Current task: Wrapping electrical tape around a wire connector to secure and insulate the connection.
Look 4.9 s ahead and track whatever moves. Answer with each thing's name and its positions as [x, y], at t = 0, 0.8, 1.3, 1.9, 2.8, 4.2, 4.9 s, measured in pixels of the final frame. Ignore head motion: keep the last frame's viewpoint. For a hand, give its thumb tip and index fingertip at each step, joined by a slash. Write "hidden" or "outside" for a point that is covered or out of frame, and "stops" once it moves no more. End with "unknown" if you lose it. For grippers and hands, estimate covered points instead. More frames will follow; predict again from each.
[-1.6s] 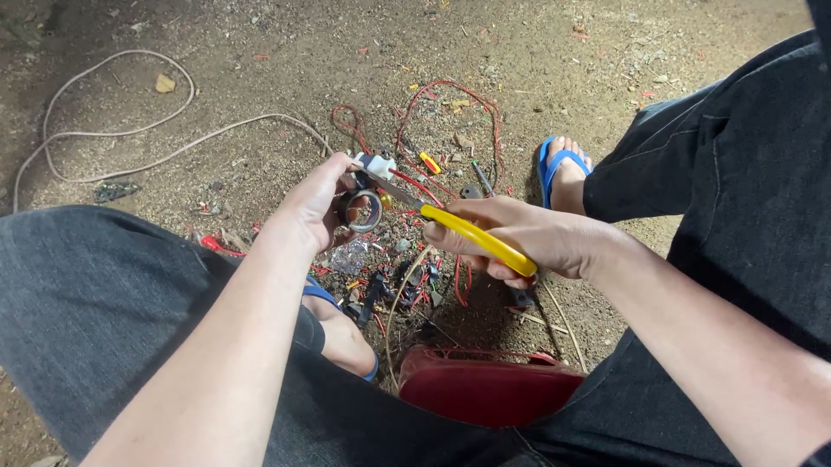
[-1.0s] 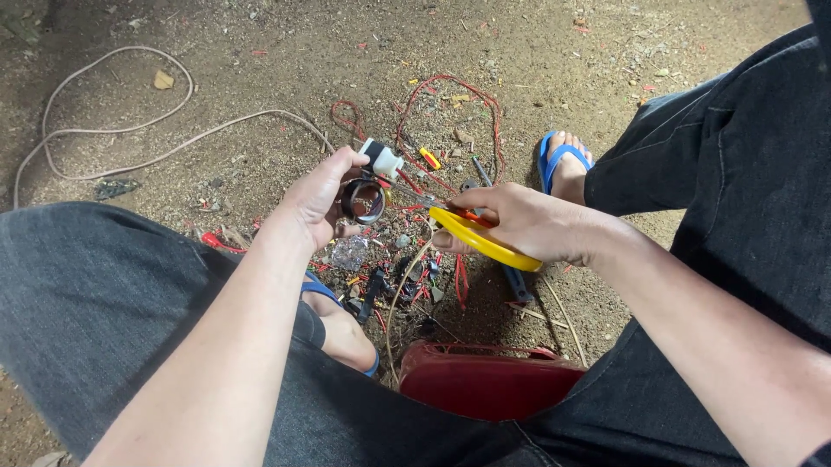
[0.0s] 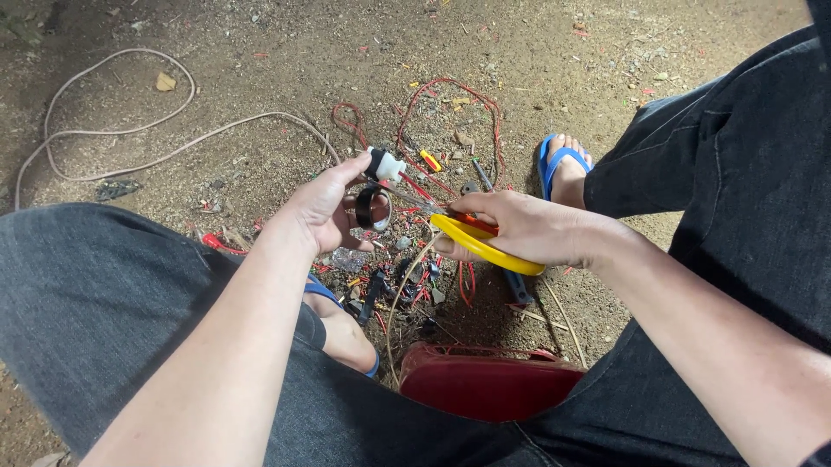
scissors with yellow and orange handles: [451, 221] [450, 225] [450, 226] [451, 224] [508, 264] [492, 273] [494, 286]
roll of black electrical tape: [373, 208] [370, 216] [375, 215] [379, 217] [331, 202] [336, 209] [364, 217]
white plug with red wire: [386, 166] [388, 176] [392, 177] [392, 176] [357, 169] [365, 170] [403, 181]
left hand: [371, 154]/[378, 180] [375, 164]/[381, 188] [379, 166]/[386, 189] [378, 165]/[388, 185] [348, 154]/[352, 170] [366, 151]/[360, 176] [407, 163]/[399, 189]
right hand: [428, 251]/[437, 225] [446, 252]/[440, 225] [427, 263]/[444, 220] [440, 253]/[439, 228] [500, 267]/[513, 269] [478, 337]/[488, 328] [408, 180]/[404, 179]

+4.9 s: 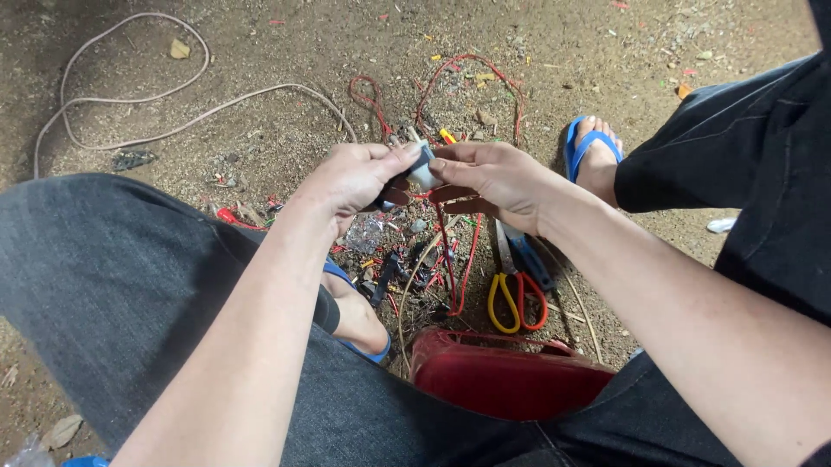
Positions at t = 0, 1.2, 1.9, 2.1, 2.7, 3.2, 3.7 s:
roll of black electrical tape: [380, 201] [416, 219] [412, 228] [411, 231] [407, 241] stops
white plug with red wire: [422, 165] [438, 181] [456, 183] [458, 198] [454, 207] [447, 209] [448, 211]
left hand: [427, 145]/[417, 173] [424, 185]/[414, 192] [429, 183]/[421, 198] [453, 181]/[423, 204] [448, 210]/[415, 214] [445, 202]/[424, 218] [448, 200]/[428, 218]
right hand: [428, 164]/[423, 162] [434, 197]/[441, 187] [452, 199]/[453, 192] [441, 215]/[447, 212] [438, 215]/[447, 220] [421, 226]/[436, 222] [419, 223]/[443, 221]

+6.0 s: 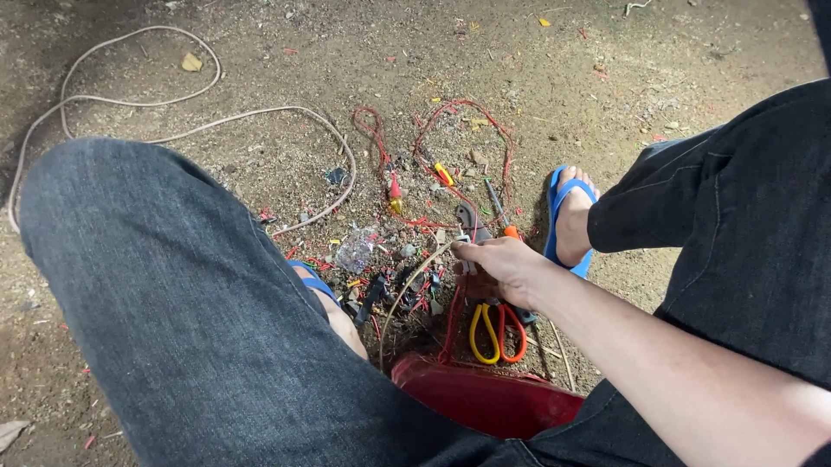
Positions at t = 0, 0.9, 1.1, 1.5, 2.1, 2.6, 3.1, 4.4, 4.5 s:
white plug with red wire: [466, 254] [463, 233] [473, 217] [456, 233] [434, 238] [437, 209] [442, 207] [432, 203] [432, 203]
right hand: [455, 243]/[468, 250] [451, 222]/[463, 233] [453, 213]/[462, 229] [426, 251]/[447, 245] [439, 233]/[440, 232] [438, 218]/[432, 221] [435, 215]/[430, 230] stops

